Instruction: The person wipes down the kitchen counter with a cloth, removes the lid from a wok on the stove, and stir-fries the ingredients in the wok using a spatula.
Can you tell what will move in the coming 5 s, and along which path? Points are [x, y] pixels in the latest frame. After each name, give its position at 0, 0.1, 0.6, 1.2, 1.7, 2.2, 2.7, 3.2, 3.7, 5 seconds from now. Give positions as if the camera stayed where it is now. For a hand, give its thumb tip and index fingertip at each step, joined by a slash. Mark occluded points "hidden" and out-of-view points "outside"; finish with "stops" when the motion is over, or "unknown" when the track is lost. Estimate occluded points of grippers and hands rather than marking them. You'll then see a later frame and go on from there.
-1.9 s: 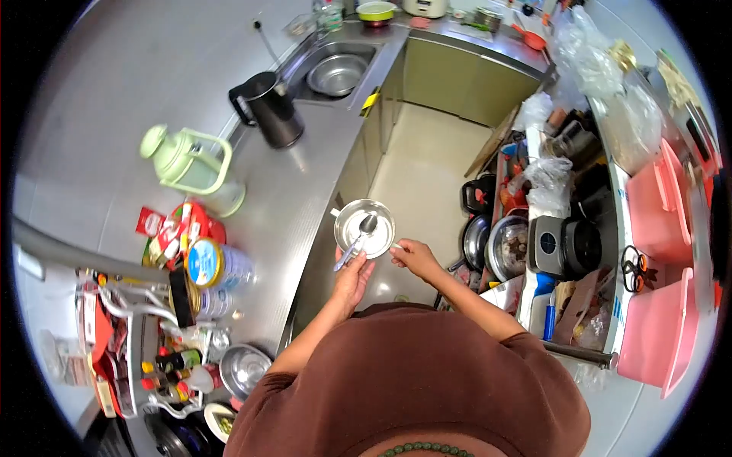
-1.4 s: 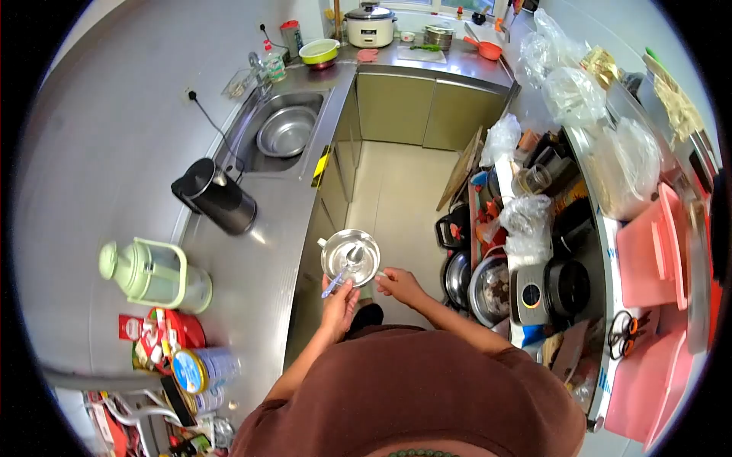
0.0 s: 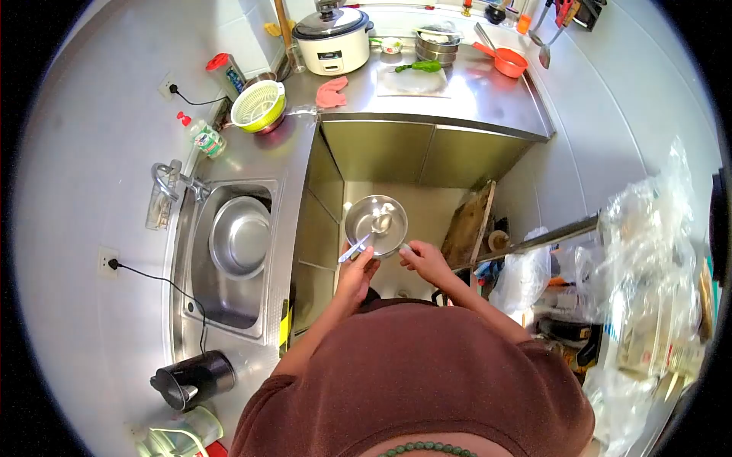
small steel pot with spoon: [376, 225] [385, 211] [419, 121] [460, 103] [472, 88] [473, 70] stops
left hand: [369, 249]/[358, 238] [377, 234]/[366, 222] [409, 128]/[402, 123] [450, 97]/[442, 97] [466, 82]/[461, 83] [470, 69]/[460, 71] [465, 84]/[462, 88] [410, 100]/[409, 101] [340, 169]/[338, 165] [290, 290]/[286, 291]
right hand: [402, 252]/[404, 257] [409, 237]/[410, 244] [434, 140]/[434, 148] [467, 114]/[465, 120] [479, 100]/[480, 106] [479, 81]/[478, 81] [474, 86]/[475, 87] [416, 101]/[413, 102] [351, 158]/[346, 159] [283, 276]/[282, 280]

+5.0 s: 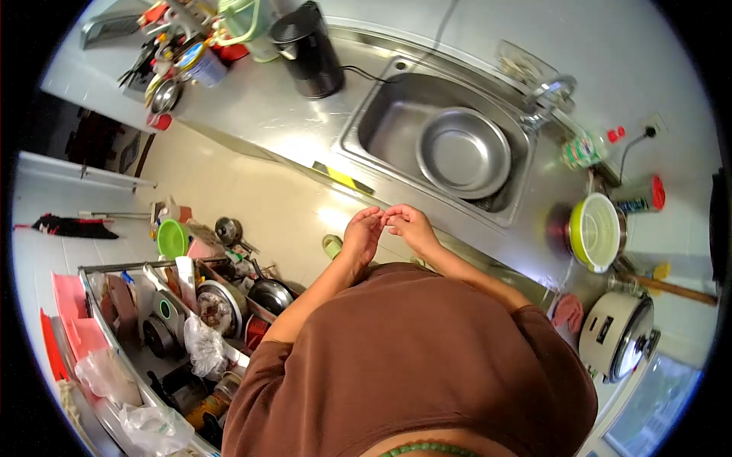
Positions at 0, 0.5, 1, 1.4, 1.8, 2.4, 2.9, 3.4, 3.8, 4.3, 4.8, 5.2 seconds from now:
pink cloth: [567, 312] [567, 312] [567, 312] [567, 312] [567, 312] [567, 312] [567, 312] [567, 312] [567, 312] [567, 312] [577, 311] [574, 284]
left hand: [374, 216]/[376, 209] [257, 189]/[260, 184] [204, 192]/[207, 186] [185, 166]/[189, 162] [186, 150]/[189, 146] [213, 159]/[219, 156] [299, 172]/[307, 172] [398, 225]/[404, 229] [471, 257]/[476, 263] [565, 313]/[573, 307] [566, 312]/[574, 307] [559, 294]/[570, 286]
right hand: [390, 218]/[386, 216] [266, 190]/[263, 188] [206, 186]/[205, 187] [186, 159]/[185, 160] [187, 145]/[186, 146] [210, 161]/[211, 159] [299, 182]/[300, 178] [405, 244]/[405, 240] [469, 278]/[472, 273] [567, 322]/[571, 320] [573, 310]/[577, 306] [571, 293]/[573, 289]

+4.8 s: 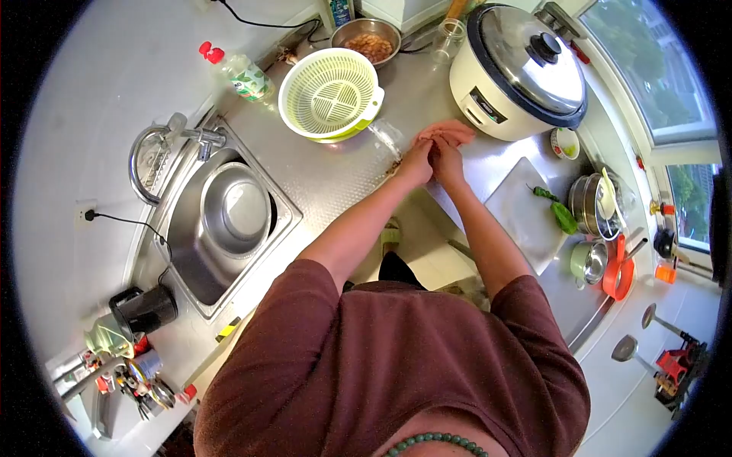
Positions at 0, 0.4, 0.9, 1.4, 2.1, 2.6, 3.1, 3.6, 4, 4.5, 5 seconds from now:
pink cloth: [446, 134] [394, 140] [324, 183] [309, 162] [237, 117] [294, 185] [241, 288] [203, 313] [202, 320] [180, 300] [171, 289]
left hand: [429, 160]/[433, 143] [387, 177]/[385, 155] [319, 225]/[317, 216] [291, 195]/[293, 178] [238, 145]/[236, 135] [296, 236]/[295, 224] [255, 323]/[250, 311] [235, 354]/[215, 347] [213, 341]/[209, 335] [196, 320]/[182, 313] [186, 309]/[176, 302]
right hand: [433, 148]/[432, 138] [393, 159]/[389, 154] [322, 212]/[314, 202] [293, 179]/[294, 165] [238, 132]/[232, 127] [309, 218]/[295, 206] [255, 306]/[243, 304] [208, 320]/[202, 319] [211, 332]/[205, 332] [183, 307]/[177, 306] [176, 298]/[171, 294]

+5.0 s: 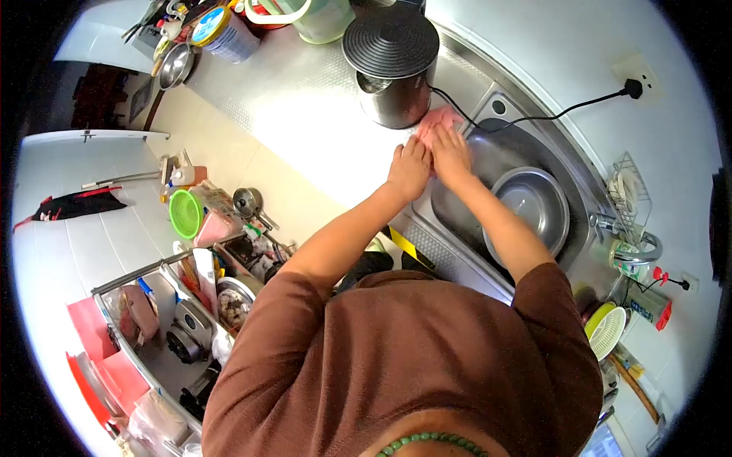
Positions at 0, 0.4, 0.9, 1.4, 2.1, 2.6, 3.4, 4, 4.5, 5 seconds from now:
pink cloth: [438, 128] [380, 164] [320, 99] [279, 51] [212, 82] [236, 113] [382, 204] [489, 291] [504, 306] [414, 231]
left hand: [422, 171]/[426, 146] [353, 205]/[360, 183] [298, 125]/[305, 106] [260, 74]/[265, 63] [200, 98]/[196, 86] [232, 138]/[231, 123] [363, 232]/[374, 213] [460, 303]/[483, 296] [483, 309]/[496, 304] [399, 228]/[403, 222]
right hand: [435, 148]/[435, 131] [368, 184]/[370, 161] [311, 108]/[316, 91] [277, 62]/[277, 49] [214, 96]/[210, 87] [239, 134]/[236, 122] [376, 229]/[379, 211] [475, 307]/[486, 300] [485, 320]/[488, 312] [404, 248]/[400, 232]

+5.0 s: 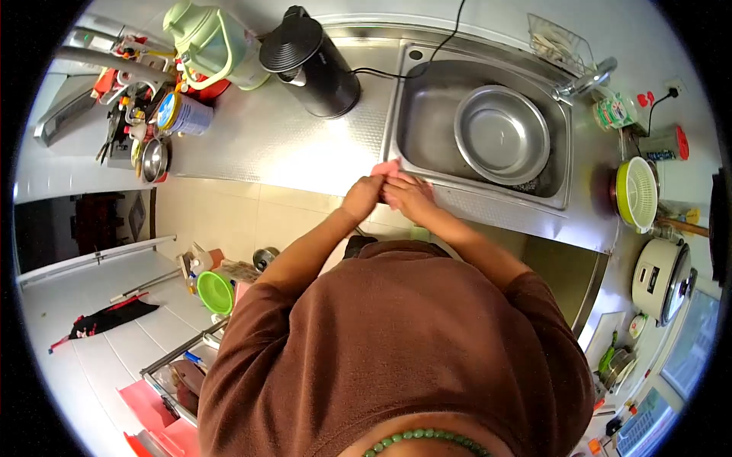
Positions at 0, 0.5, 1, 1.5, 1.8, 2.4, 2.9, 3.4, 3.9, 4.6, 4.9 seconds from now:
pink cloth: [396, 181] [359, 163] [359, 154] [382, 147] [381, 145] [327, 167] [275, 171] [252, 173] [230, 167] [197, 161] [195, 158]
left hand: [382, 185]/[384, 180] [363, 180]/[355, 157] [354, 161]/[354, 147] [381, 153]/[383, 140] [377, 156]/[377, 141] [307, 183]/[307, 161] [264, 193]/[261, 173] [252, 200]/[251, 186] [235, 192]/[232, 175] [192, 197]/[189, 179] [179, 207]/[175, 191]
right hand: [394, 199]/[383, 186] [364, 108]/[361, 104] [364, 96]/[367, 97] [394, 148]/[393, 146] [392, 158]/[388, 143] [333, 177]/[330, 159] [271, 178]/[268, 164] [263, 172]/[258, 162] [233, 171]/[227, 160] [199, 159]/[195, 150] [195, 156]/[195, 146]

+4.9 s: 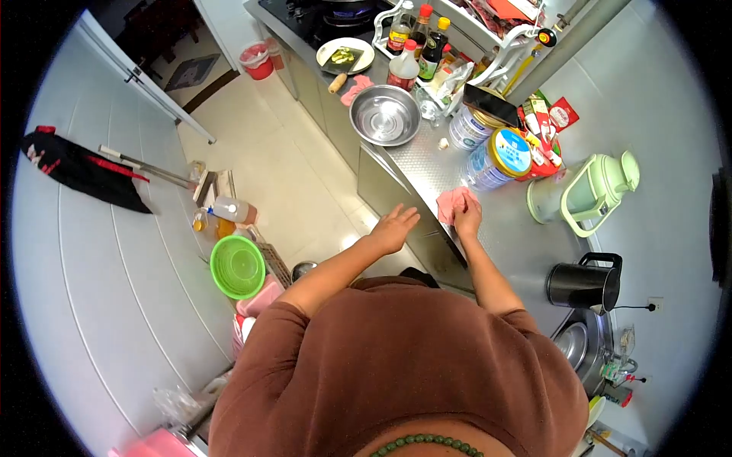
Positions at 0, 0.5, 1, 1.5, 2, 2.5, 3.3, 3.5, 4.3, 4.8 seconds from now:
pink cloth: [455, 205] [444, 181] [431, 148] [435, 147] [435, 147] [435, 147] [435, 147] [435, 147] hidden hidden
stainless steel bowl: [384, 114] [384, 114] [384, 114] [386, 115] [399, 134] stops
left hand: [402, 233]/[417, 215] [380, 195]/[389, 175] [353, 154]/[353, 146] [351, 112]/[362, 103] [363, 128]/[374, 122] [364, 133]/[374, 121] [333, 138]/[338, 136] [308, 112]/[314, 113] [252, 53]/[258, 53] outside
right hand: [459, 205]/[465, 194] [444, 178]/[448, 168] [428, 155]/[429, 142] [410, 146]/[408, 142] [421, 168]/[421, 162] [423, 175]/[418, 171] [332, 142]/[331, 144] [310, 118]/[308, 118] [254, 57]/[254, 57] outside

